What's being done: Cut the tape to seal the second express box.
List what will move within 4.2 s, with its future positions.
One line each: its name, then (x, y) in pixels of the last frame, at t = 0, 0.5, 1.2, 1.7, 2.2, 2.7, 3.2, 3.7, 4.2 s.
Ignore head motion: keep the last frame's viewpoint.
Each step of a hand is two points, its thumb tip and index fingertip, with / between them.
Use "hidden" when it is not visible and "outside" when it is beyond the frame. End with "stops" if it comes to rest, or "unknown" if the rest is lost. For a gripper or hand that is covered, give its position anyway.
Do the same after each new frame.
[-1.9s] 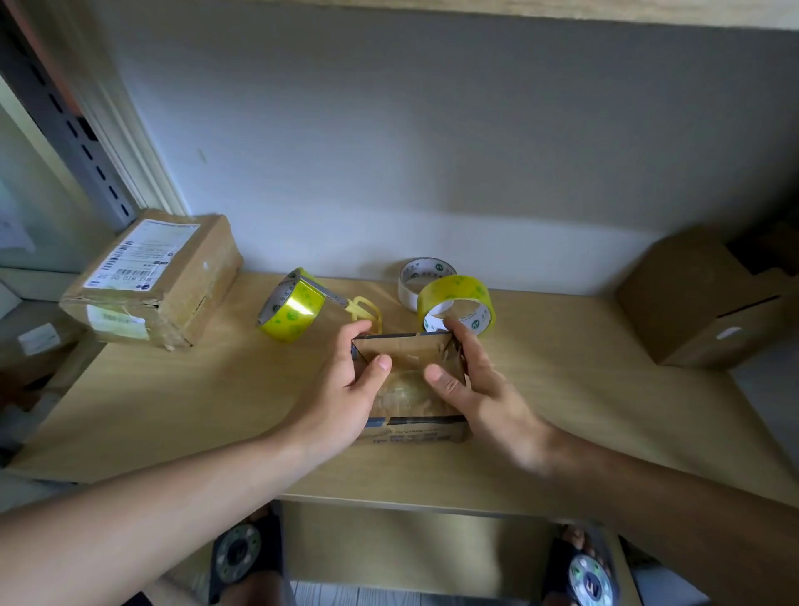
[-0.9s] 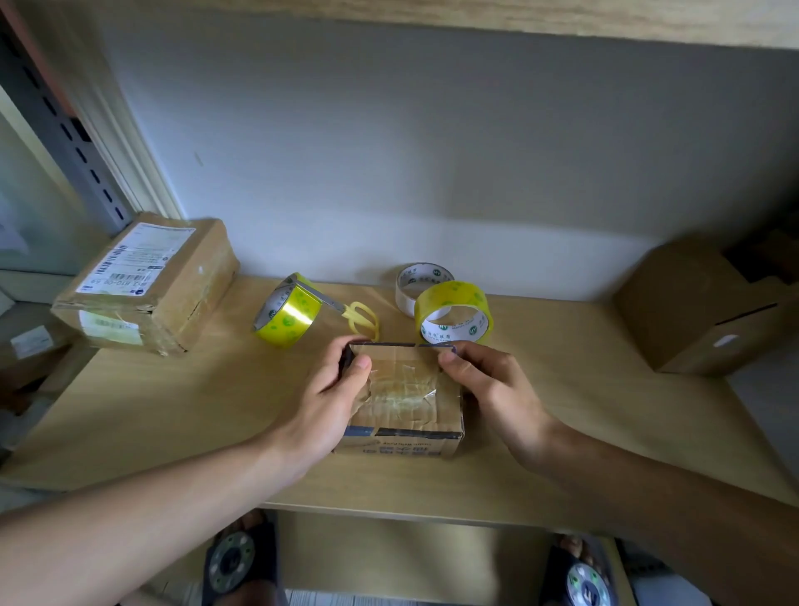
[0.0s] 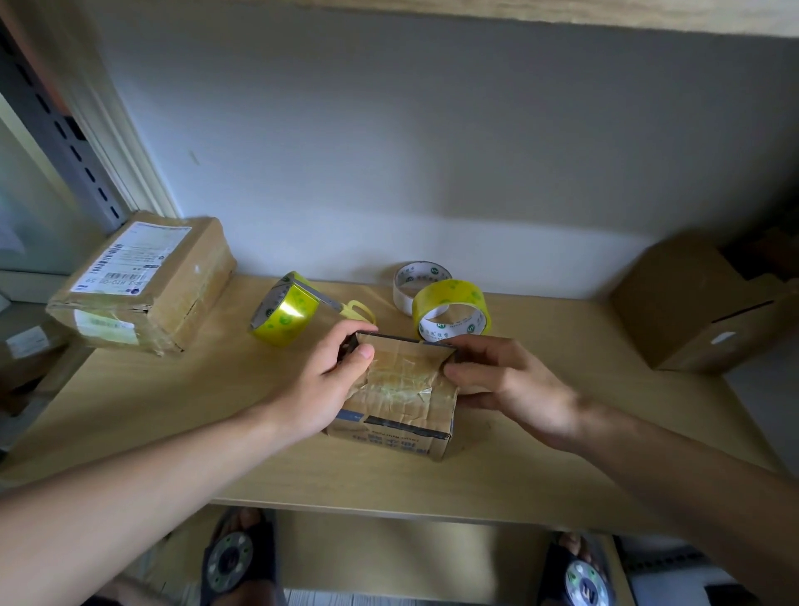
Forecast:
left hand: (366, 344)/(380, 330) (365, 344)/(381, 332) (365, 347)/(381, 336) (362, 349)/(378, 338) (370, 348)/(373, 343) (364, 357)/(370, 351) (367, 357)/(369, 350) (385, 363)/(372, 355) (374, 349)/(368, 355)
right hand: (447, 371)/(428, 348) (466, 341)/(440, 345) (462, 365)/(432, 352) (449, 389)/(428, 358) (407, 397)/(415, 349) (418, 387)/(413, 348) (400, 392)/(414, 353) (429, 350)/(422, 356) (388, 419)/(401, 348)

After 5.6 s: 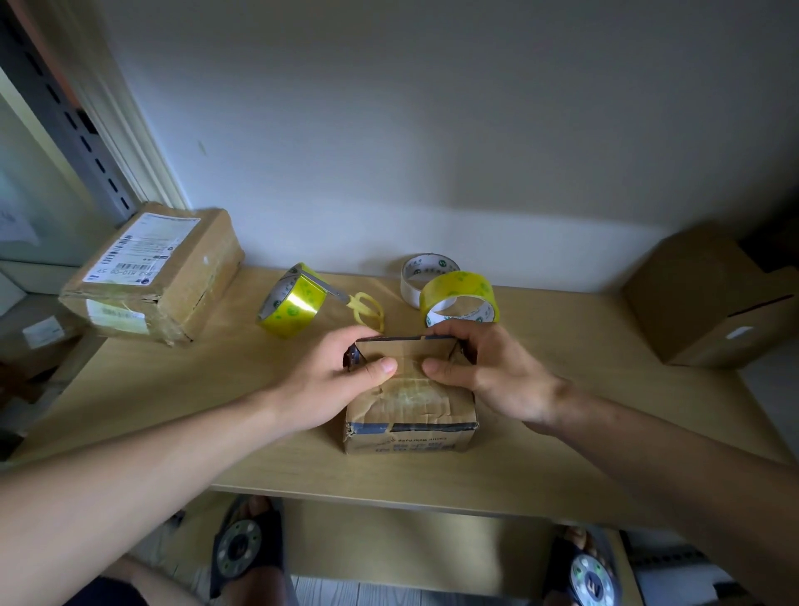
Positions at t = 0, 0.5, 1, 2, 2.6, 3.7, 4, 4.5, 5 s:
yellow tape roll: (293, 300) (293, 300) (293, 300) (294, 303) (298, 294) (336, 279) (351, 263) (373, 257) (375, 261)
yellow-handled scissors: (353, 302) (353, 302) (353, 302) (306, 288) (311, 279) (370, 220) (398, 205) (415, 212) (431, 234)
left hand: (395, 361)/(390, 340) (393, 343)/(392, 324) (357, 293)/(370, 282) (288, 274)/(293, 253) (313, 305)/(297, 254) (351, 288)/(346, 251) (373, 284)/(373, 217) (391, 276)/(398, 197) (403, 286)/(407, 179)
right hand: (420, 365)/(418, 343) (426, 348)/(427, 321) (441, 316)/(437, 298) (339, 296)/(335, 279) (333, 292)/(324, 278) (357, 252)/(355, 240) (379, 246)/(379, 249) (407, 229)/(406, 244) (414, 244)/(417, 255)

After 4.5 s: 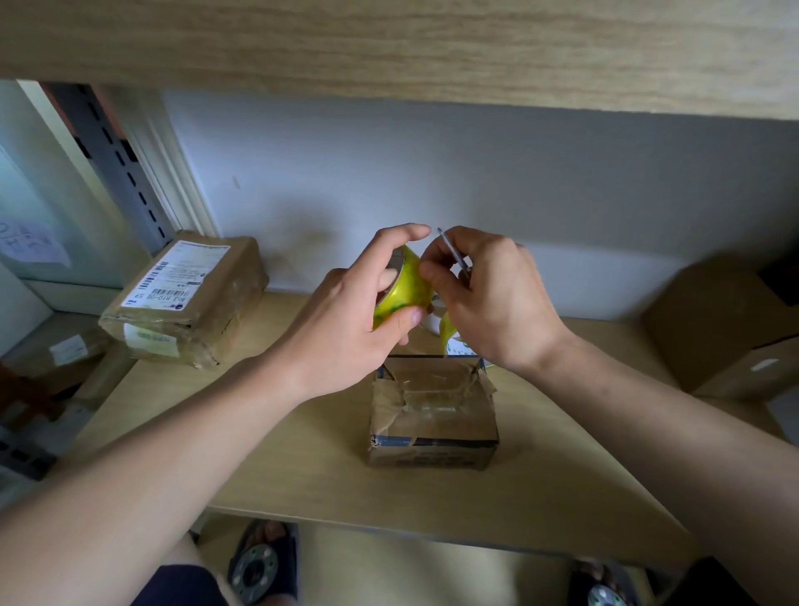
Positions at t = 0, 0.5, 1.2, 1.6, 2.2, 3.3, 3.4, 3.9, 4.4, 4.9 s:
yellow tape roll: (402, 289) (410, 291) (444, 300) (475, 313) (518, 349) (543, 336) (538, 338) (535, 360) (550, 351) (534, 356)
yellow-handled scissors: (459, 260) (476, 280) (533, 272) (557, 268) (563, 284) (589, 266) (582, 272) (567, 288) (578, 287) (568, 309)
left hand: (419, 306)/(428, 233) (430, 316)/(436, 216) (443, 314)/(451, 277) (456, 319)/(460, 282) (453, 319)/(464, 315) (457, 308)/(475, 286) (458, 318)/(481, 289) (453, 341)/(456, 341) (447, 336)/(441, 341) (453, 329)/(444, 294)
right hand: (434, 261)/(433, 276) (441, 276)/(444, 287) (483, 293)/(474, 286) (474, 293)/(458, 270) (481, 318)/(478, 316) (497, 297)/(513, 313) (497, 307)/(503, 316) (478, 333)/(487, 328) (490, 319)/(511, 338) (490, 342)/(497, 355)

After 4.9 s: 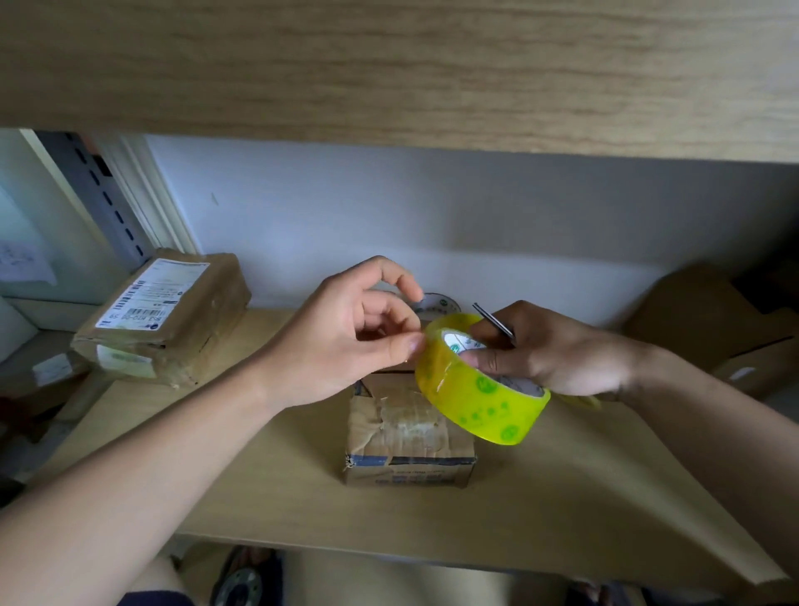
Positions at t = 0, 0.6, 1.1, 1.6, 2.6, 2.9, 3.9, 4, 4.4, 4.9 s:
small cardboard box with blue print: (409, 431) (409, 431) (409, 431) (406, 443) (427, 462) (426, 463) (464, 454) stops
yellow tape roll: (482, 380) (464, 361) (468, 416) (468, 407) (494, 400) (490, 399) (528, 369) (526, 371) (538, 390) (538, 401)
yellow-handled scissors: (509, 334) (518, 313) (507, 373) (498, 399) (520, 420) (516, 421) (558, 347) (563, 337) (559, 350) (569, 348)
left hand: (422, 347)/(414, 311) (416, 298)/(430, 312) (427, 347)/(434, 360) (435, 349)/(442, 358) (442, 358)/(452, 359) (445, 363)/(457, 365) (454, 362)/(457, 354) (451, 364)/(455, 357) (435, 381)/(432, 368) (427, 391)/(427, 392)
right hand: (463, 358)/(471, 371) (449, 336)/(472, 368) (443, 435)/(454, 418) (444, 462)/(495, 452) (481, 450)/(518, 414) (478, 450)/(518, 429) (540, 317)/(575, 368) (527, 331)/(585, 370) (511, 368)/(584, 379) (522, 355)/(589, 389)

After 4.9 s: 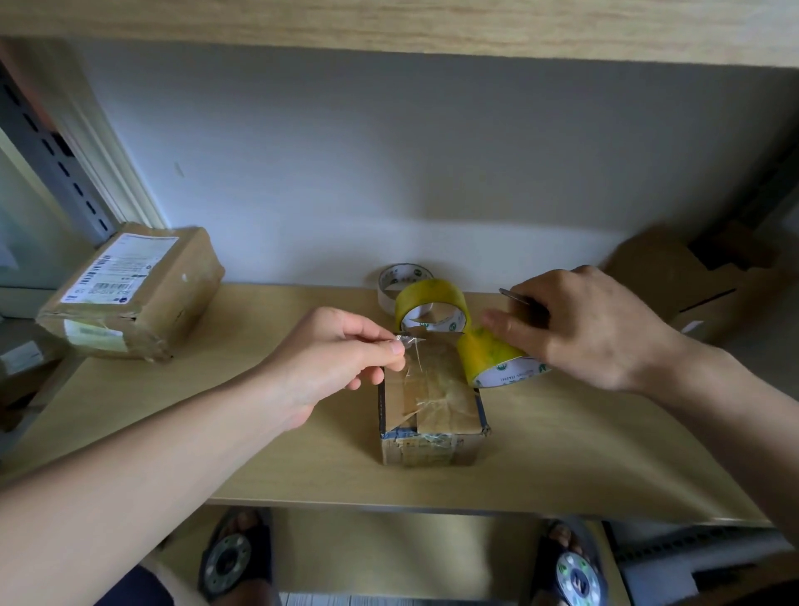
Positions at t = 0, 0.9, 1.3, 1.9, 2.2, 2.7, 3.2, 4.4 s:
yellow tape roll: (501, 354) (470, 352) (483, 347) (518, 355) (526, 369) (527, 377) (532, 387) (485, 318)
yellow-handled scissors: (527, 301) (472, 292) (510, 299) (534, 298) (543, 311) (541, 323) (544, 338) (547, 284)
left hand: (398, 351)/(398, 352) (391, 366)/(369, 365) (400, 373)/(371, 382) (395, 369)/(375, 378) (394, 375)/(386, 375) (396, 365)/(379, 368) (403, 364)/(389, 342) (444, 414)/(442, 322)
right hand: (483, 308)/(547, 339) (420, 308)/(496, 318) (465, 295)/(531, 330) (485, 330)/(567, 330) (488, 339)/(575, 335) (491, 347)/(574, 344) (494, 353)/(571, 356) (493, 319)/(480, 311)

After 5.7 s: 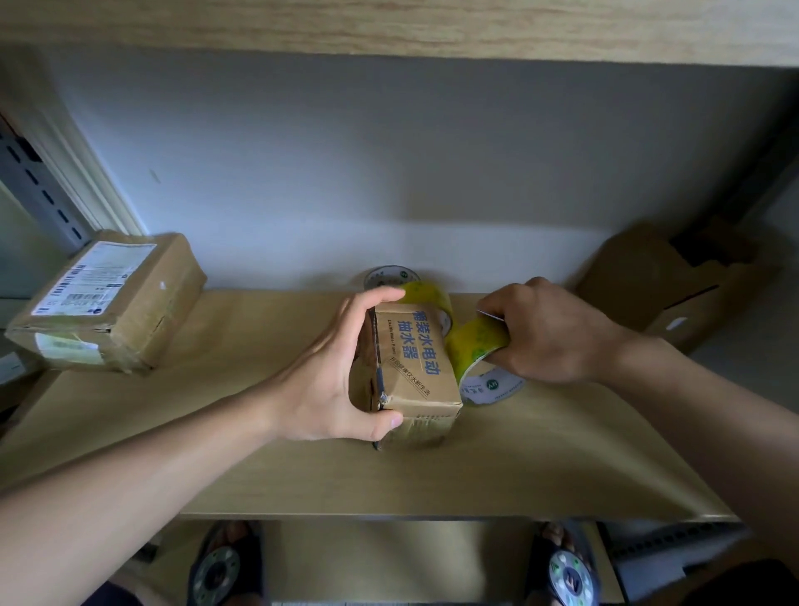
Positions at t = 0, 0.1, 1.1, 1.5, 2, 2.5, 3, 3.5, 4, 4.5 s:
small cardboard box with blue print: (412, 374) (410, 377) (370, 375) (377, 379) (358, 394) (351, 397) (352, 397) (359, 403) (362, 412) (358, 382)
yellow tape roll: (484, 360) (482, 360) (452, 331) (473, 346) (450, 372) (441, 366) (471, 373) (470, 380) (465, 374) (447, 341)
yellow-handled scissors: (494, 317) (491, 316) (510, 281) (494, 309) (476, 339) (479, 331) (483, 339) (473, 347) (476, 340) (495, 308)
left hand: (396, 417)/(399, 299) (395, 427)/(406, 302) (370, 400)/(371, 305) (364, 414)/(366, 321) (339, 455)/(340, 339) (330, 462)/(335, 324) (330, 468)/(331, 326) (383, 459)/(365, 299) (398, 446)/(413, 326) (359, 435)/(358, 314)
right hand: (479, 348)/(506, 348) (477, 347)/(503, 348) (480, 329)/(477, 319) (490, 337)/(484, 320) (457, 369)/(469, 357) (462, 368)/(457, 359) (489, 368)/(495, 357) (479, 371)/(484, 356) (482, 373)/(484, 352) (464, 352)/(471, 338)

